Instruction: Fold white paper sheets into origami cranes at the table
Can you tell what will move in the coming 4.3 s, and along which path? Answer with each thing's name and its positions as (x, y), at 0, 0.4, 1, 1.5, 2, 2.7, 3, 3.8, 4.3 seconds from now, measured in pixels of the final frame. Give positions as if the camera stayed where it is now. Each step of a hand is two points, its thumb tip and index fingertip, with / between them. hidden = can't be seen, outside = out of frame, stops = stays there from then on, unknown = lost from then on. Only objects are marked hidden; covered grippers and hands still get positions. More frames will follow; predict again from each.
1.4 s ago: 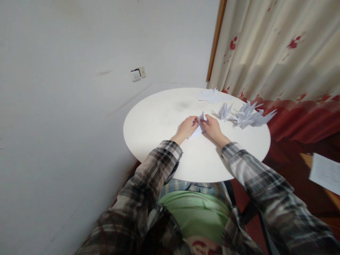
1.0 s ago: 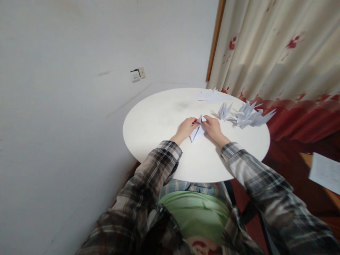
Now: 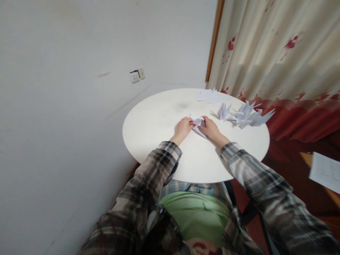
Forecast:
left hand: (194, 125)/(194, 124) (193, 123)/(193, 123) (193, 121)/(191, 115) (195, 125)/(195, 118) (194, 125)/(194, 119) (200, 128)/(197, 123) (198, 126)/(196, 123) unknown

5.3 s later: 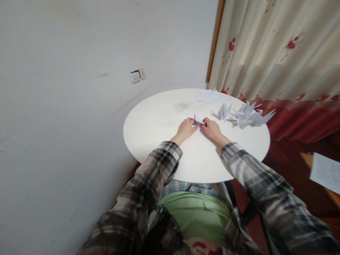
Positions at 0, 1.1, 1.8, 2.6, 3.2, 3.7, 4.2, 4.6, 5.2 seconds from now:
left hand: (198, 126)/(196, 123) (197, 126)/(196, 123) (198, 127)/(196, 124) (198, 126)/(196, 124) (197, 126)/(196, 124) (190, 123)/(193, 119) (195, 124)/(198, 123) stops

